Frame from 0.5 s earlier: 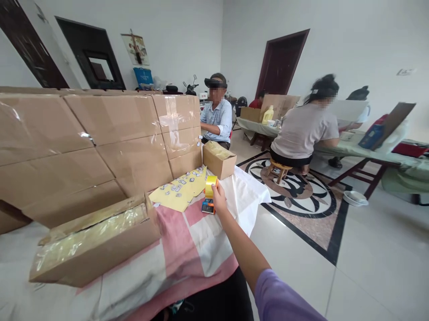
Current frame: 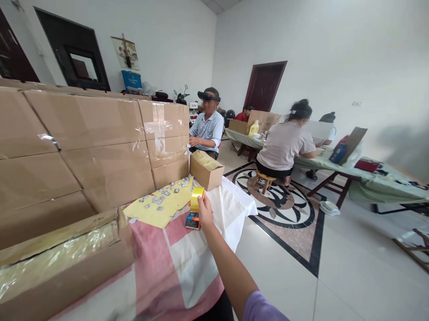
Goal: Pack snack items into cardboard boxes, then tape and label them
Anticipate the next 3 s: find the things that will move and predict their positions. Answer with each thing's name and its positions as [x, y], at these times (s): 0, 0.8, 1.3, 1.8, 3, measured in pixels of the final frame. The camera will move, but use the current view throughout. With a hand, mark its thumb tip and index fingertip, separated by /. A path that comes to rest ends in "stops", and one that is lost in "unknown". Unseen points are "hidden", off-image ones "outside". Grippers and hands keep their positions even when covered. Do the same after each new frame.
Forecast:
orange and blue tape dispenser with yellow roll: [195, 208] [190, 212] [186, 213] [194, 204] [183, 215]
right hand: [199, 196]/[196, 195] [194, 204]/[189, 202] [194, 199]/[191, 209] [204, 191]/[196, 198] [191, 199]/[189, 212]

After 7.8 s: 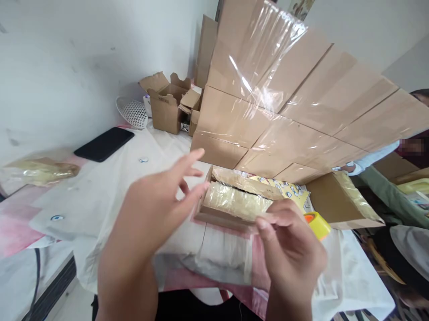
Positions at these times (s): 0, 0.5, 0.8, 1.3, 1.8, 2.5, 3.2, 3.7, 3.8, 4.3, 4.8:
strip of clear tape: [261, 217] [260, 180] [237, 178] [232, 180] [230, 184] [236, 185] [228, 185] hidden hidden hidden hidden
left hand: [203, 186]/[206, 154] [222, 182]/[230, 176] [221, 181]/[231, 170] [224, 178]/[232, 178] [220, 176]/[227, 174] [218, 181]/[223, 186] [224, 186]/[231, 189] [238, 208]/[239, 204] [240, 210]/[241, 203] [244, 196]/[243, 197] [241, 192]/[241, 193]
right hand: [256, 218]/[258, 224] [260, 179]/[266, 189] [245, 190]/[254, 195] [232, 188]/[240, 190] [240, 184]/[241, 191] [247, 179]/[249, 189] [235, 182]/[237, 188] [281, 163]/[285, 159] [298, 176]/[300, 176] [290, 198]/[288, 194] [298, 193]/[297, 197]

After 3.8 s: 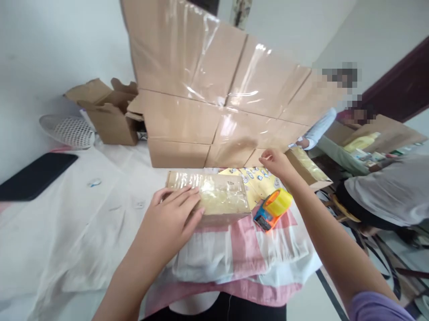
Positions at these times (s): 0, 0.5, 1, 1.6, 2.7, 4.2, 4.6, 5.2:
cardboard box with yellowish taped top: [208, 196] [225, 197] [229, 196] [227, 194] [222, 187] hidden hidden [222, 187]
small blue-edged white label: hidden hidden hidden hidden [269, 174] [235, 201] [235, 198] [237, 199]
left hand: [201, 207]/[204, 200] [205, 193]/[206, 194] [203, 189]/[204, 190] [202, 190]/[205, 190] [198, 188]/[201, 185] unknown
right hand: [260, 159]/[262, 159] [261, 181]/[260, 177] [267, 174]/[268, 178] [266, 175]/[269, 180] [269, 176]/[268, 177] [240, 203]/[239, 192] [239, 204]/[234, 206] [240, 229]/[233, 202]

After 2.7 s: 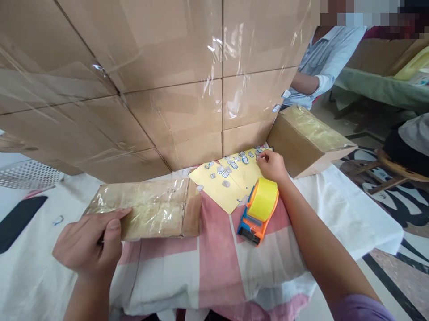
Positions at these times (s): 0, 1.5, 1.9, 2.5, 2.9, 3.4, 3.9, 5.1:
cardboard box with yellowish taped top: [146, 210] hidden hidden [152, 207] [154, 206] stops
small blue-edged white label: [258, 156] [193, 213] [192, 209] [192, 211] [190, 211] [191, 208] stops
right hand: [257, 159]/[257, 161] [199, 214]/[199, 200] [194, 218]/[189, 222] [187, 258]/[183, 218] [190, 249]/[189, 216] [178, 250]/[190, 205] [178, 246]/[194, 205] [181, 252]/[193, 213]

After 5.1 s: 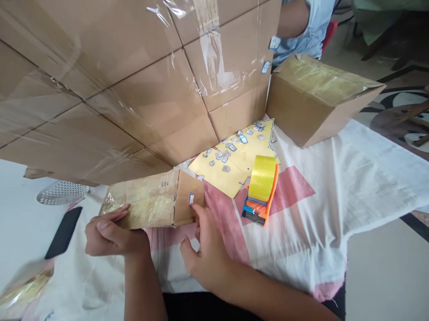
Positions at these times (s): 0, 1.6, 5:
cardboard box with yellowish taped top: [154, 200] [407, 193] hidden
small blue-edged white label: [192, 199] outside hidden
left hand: [103, 222]/[126, 216] [120, 217]/[128, 213] [63, 166]/[50, 170]
right hand: [186, 239]/[192, 203] [394, 232]/outside unknown

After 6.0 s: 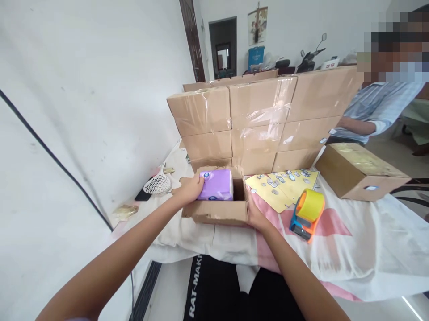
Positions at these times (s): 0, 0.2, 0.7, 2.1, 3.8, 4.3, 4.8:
cardboard box with notched flaps: [216, 200] [214, 201] [189, 198] hidden [226, 193] [208, 190] [216, 195]
purple soft packet: [216, 185] [219, 199] [195, 197] [210, 194] stops
left hand: [204, 176]/[204, 179] [213, 194]/[208, 197] [191, 196]/[187, 198] unknown

